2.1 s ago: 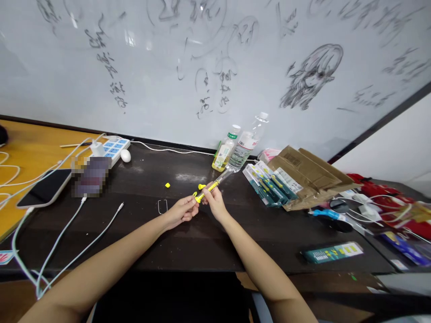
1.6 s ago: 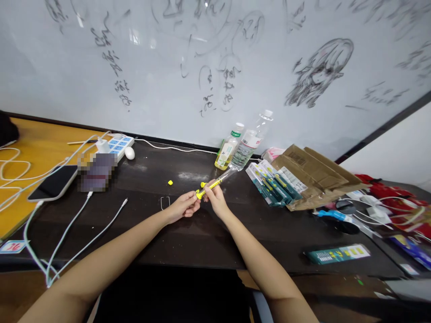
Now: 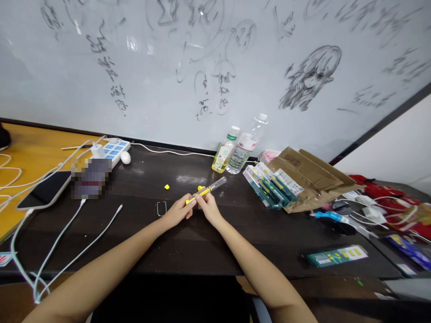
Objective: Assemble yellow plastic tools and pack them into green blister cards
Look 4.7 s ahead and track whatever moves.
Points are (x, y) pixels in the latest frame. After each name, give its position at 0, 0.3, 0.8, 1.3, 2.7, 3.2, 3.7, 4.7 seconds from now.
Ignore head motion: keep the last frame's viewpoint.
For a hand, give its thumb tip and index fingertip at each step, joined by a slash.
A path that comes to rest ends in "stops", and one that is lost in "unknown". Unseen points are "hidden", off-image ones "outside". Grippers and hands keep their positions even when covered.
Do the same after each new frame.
yellow rod with spring and hook: (194, 197) (196, 195) (199, 196) (190, 190) (183, 207) (180, 208) (178, 209) (178, 213)
clear plastic tube: (210, 188) (212, 186) (234, 178) (217, 186) (221, 190) stops
left hand: (196, 201)/(192, 207) (195, 199)/(192, 208) (192, 196)/(188, 203) (186, 189)/(186, 198) (192, 196)/(194, 197) (191, 193)/(192, 198) (189, 193)/(189, 197) (192, 194)/(188, 199)
right hand: (195, 194)/(196, 197) (197, 193)/(199, 197) (229, 176)/(228, 184) (216, 189)/(221, 189) (195, 204)/(192, 201) (196, 205)/(194, 201) (203, 203)/(202, 204) (192, 200)/(195, 199)

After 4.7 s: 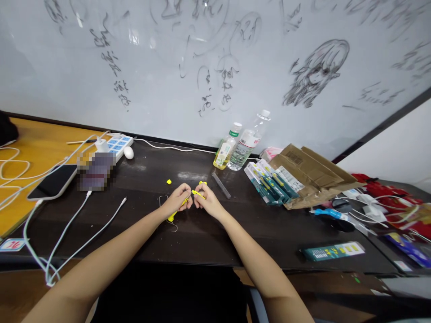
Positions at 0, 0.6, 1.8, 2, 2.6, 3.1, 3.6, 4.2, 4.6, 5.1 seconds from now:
clear plastic tube: (222, 186) (222, 186) (222, 186) (222, 186) (222, 186) (222, 186) (222, 186) (222, 186) (219, 182) (223, 173)
flat yellow threaded stem: (198, 194) (199, 196) (194, 192) (198, 195) (202, 190) (202, 189) (201, 189) (199, 189) (187, 179) (197, 188)
left hand: (194, 189)/(190, 194) (193, 190)/(189, 193) (193, 187)/(189, 190) (193, 189)/(188, 194) (196, 192)/(197, 199) (198, 194)/(197, 201) (199, 193)/(199, 200) (197, 191)/(196, 198) (187, 180)/(189, 186) (194, 188)/(197, 195)
right hand: (194, 195)/(197, 194) (195, 196)/(197, 196) (192, 194)/(193, 192) (193, 196)/(194, 196) (201, 193)/(201, 190) (202, 190)/(203, 188) (201, 188)/(198, 183) (205, 183)/(197, 186) (219, 188)/(225, 187) (221, 174)/(219, 177)

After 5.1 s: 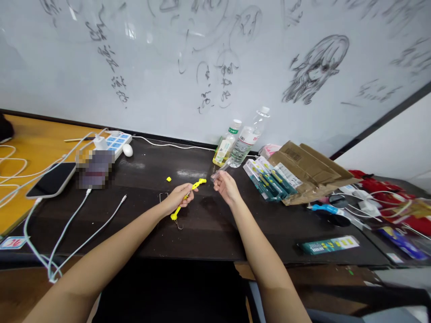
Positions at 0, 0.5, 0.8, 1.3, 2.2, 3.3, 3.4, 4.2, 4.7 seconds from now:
yellow rod with spring and hook: (182, 201) (183, 203) (183, 202) (184, 203) (187, 200) (206, 182) stops
clear plastic tube: (222, 170) (218, 172) (216, 173) (214, 174) (205, 179) (229, 167) (229, 167) (216, 173) (217, 172)
flat yellow threaded stem: (197, 185) (202, 184) (201, 185) (201, 186) (203, 182) (228, 168) (229, 168) (226, 162) (229, 164)
left hand: (194, 185)/(196, 191) (198, 189)/(197, 193) (199, 189)/(197, 194) (199, 189)/(198, 193) (191, 183)/(193, 179) (196, 186)/(195, 200) (198, 188)/(194, 200) (199, 193)/(197, 200) (196, 192)/(197, 200)
right hand: (220, 170)/(218, 173) (211, 178)/(209, 174) (208, 180)/(206, 176) (206, 180)/(205, 177) (192, 192)/(192, 188) (211, 178)/(215, 175) (211, 179)/(214, 176) (205, 181)/(202, 186) (204, 181)/(202, 184)

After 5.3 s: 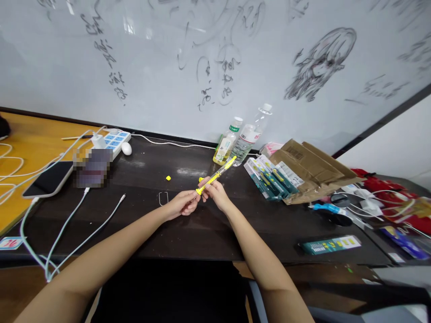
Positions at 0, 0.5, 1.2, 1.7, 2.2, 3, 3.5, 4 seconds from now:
yellow rod with spring and hook: (209, 182) (210, 185) (208, 185) (201, 188) (195, 185) (180, 180) stops
clear plastic tube: (217, 175) (220, 178) (217, 177) (210, 182) (204, 179) (189, 178) stops
flat yellow threaded stem: (230, 162) (236, 167) (232, 166) (224, 171) (220, 167) (208, 176) (203, 176) (205, 178)
left hand: (199, 192)/(197, 200) (200, 193)/(198, 202) (200, 193)/(200, 202) (199, 195)/(198, 200) (195, 189)/(194, 192) (170, 176)/(169, 182) stops
right hand: (203, 185)/(201, 187) (205, 182)/(202, 188) (203, 182)/(202, 189) (197, 185)/(197, 192) (203, 182)/(199, 187) (201, 183)/(205, 183) (215, 174)/(216, 177) (214, 175)/(216, 178)

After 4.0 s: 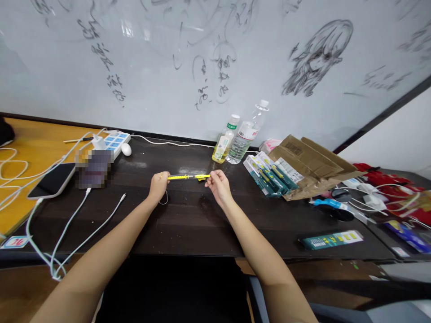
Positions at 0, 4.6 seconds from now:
yellow flanged end cap: (201, 179) (207, 173)

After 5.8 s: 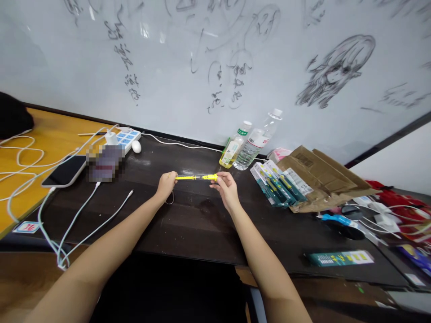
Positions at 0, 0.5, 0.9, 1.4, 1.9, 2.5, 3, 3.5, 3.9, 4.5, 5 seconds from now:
yellow rod with spring and hook: (180, 174) (174, 169) (175, 171) (182, 178) (183, 179) stops
clear plastic tube: (189, 172) (182, 165) (185, 168) (191, 179) (192, 180) (193, 181) (193, 182) (196, 184) (194, 182) stops
flat yellow threaded stem: (202, 169) (195, 159) (198, 164) (205, 180) (206, 182) (206, 184) (207, 184) (209, 187) (208, 184) stops
yellow flanged end cap: (213, 177) (200, 158) (202, 163) (209, 180) (210, 183) (210, 184) (211, 184) (214, 188) (213, 184) stops
small yellow nut: hidden (174, 176) (192, 179) (217, 182) (217, 183) (216, 185) (217, 185) (219, 189) (217, 185) stops
right hand: (218, 178)/(218, 175) (179, 185)/(179, 180) (185, 177)/(184, 174) (216, 184)/(218, 181) (215, 186)/(216, 182) (215, 183)/(216, 186) (218, 182)/(218, 182) (219, 180)/(221, 195) (218, 183)/(221, 179) (217, 184)/(219, 183) (218, 181)/(219, 185)

